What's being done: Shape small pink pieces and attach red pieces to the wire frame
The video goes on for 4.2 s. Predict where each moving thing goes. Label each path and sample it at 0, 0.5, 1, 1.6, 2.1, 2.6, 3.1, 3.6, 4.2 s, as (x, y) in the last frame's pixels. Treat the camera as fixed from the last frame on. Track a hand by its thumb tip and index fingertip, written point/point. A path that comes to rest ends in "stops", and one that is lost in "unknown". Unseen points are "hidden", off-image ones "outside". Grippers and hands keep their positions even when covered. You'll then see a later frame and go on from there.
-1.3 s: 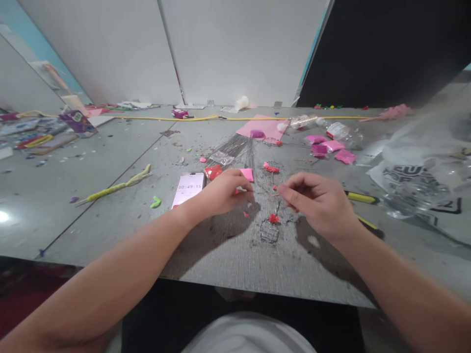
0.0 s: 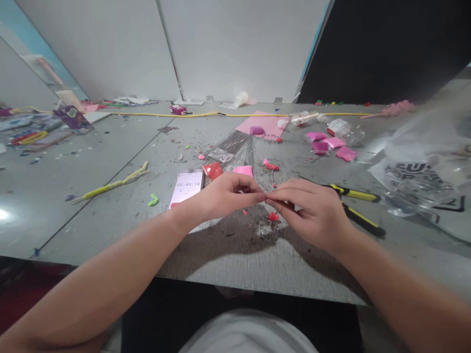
short thin wire with clay tip: (266, 197) (278, 194) (268, 201) (276, 195) (272, 199) (268, 193) (266, 198) (266, 201) (280, 196)
left hand: (268, 197)/(262, 204) (260, 199)/(255, 204) (242, 201)/(249, 203) (240, 195)/(246, 202) (272, 196)/(269, 206) (269, 196)/(268, 203) (267, 202)/(263, 208) (265, 203)/(261, 207) (243, 203)/(244, 207)
right hand: (273, 202)/(264, 203) (277, 193)/(278, 204) (267, 202)/(272, 207) (270, 195)/(278, 195) (271, 199)/(276, 200) (271, 196)/(268, 197) (272, 202)/(266, 204) (271, 204)/(268, 209) (272, 197)/(287, 202)

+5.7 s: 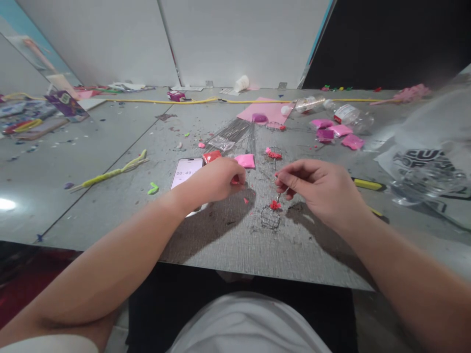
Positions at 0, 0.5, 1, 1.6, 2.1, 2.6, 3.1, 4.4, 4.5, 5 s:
short thin wire with clay tip: (279, 177) (270, 187) (270, 190) (275, 194) (280, 190) (277, 184) (272, 187) (285, 179) (284, 180) (280, 180)
left hand: (238, 188)/(241, 188) (271, 190)/(267, 196) (274, 192)/(269, 197) (271, 197)/(266, 204) (275, 187)/(271, 193) (236, 190)/(246, 192) (241, 188)/(241, 192) (263, 180)/(258, 184) (250, 181)/(249, 181) (243, 186)/(241, 191)
right hand: (273, 174)/(278, 179) (274, 188)/(271, 191) (276, 196)/(269, 196) (271, 202)/(278, 194) (277, 199)/(282, 194) (271, 190)/(274, 184) (268, 189)/(270, 189) (292, 171)/(291, 185) (289, 172)/(289, 189) (277, 179)/(300, 190)

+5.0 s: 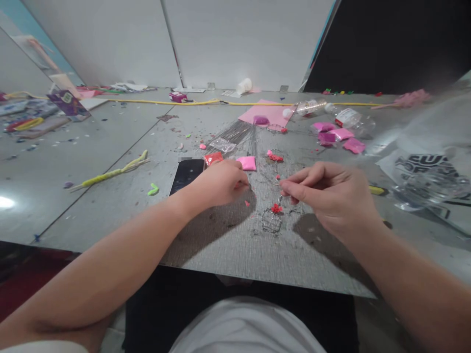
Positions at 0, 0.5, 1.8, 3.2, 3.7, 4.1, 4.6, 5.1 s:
short thin wire with clay tip: (283, 183) (277, 179) (280, 187) (274, 182) (277, 181) (273, 186) stops
left hand: (244, 189)/(242, 193) (253, 179)/(252, 182) (281, 186)/(262, 189) (270, 180)/(255, 193) (272, 184)/(258, 195) (281, 192)/(270, 206) (283, 192)/(273, 206) (278, 194)/(270, 207)
right hand: (280, 183)/(304, 194) (278, 178)/(284, 173) (273, 191)/(276, 185) (276, 185)/(275, 180) (279, 181)/(275, 180) (288, 197)/(269, 184) (282, 193)/(279, 182) (282, 195)/(270, 186)

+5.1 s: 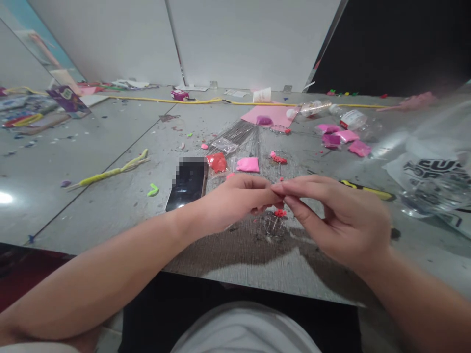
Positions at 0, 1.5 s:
right hand: (289, 201)/(276, 192) (280, 192)/(280, 185)

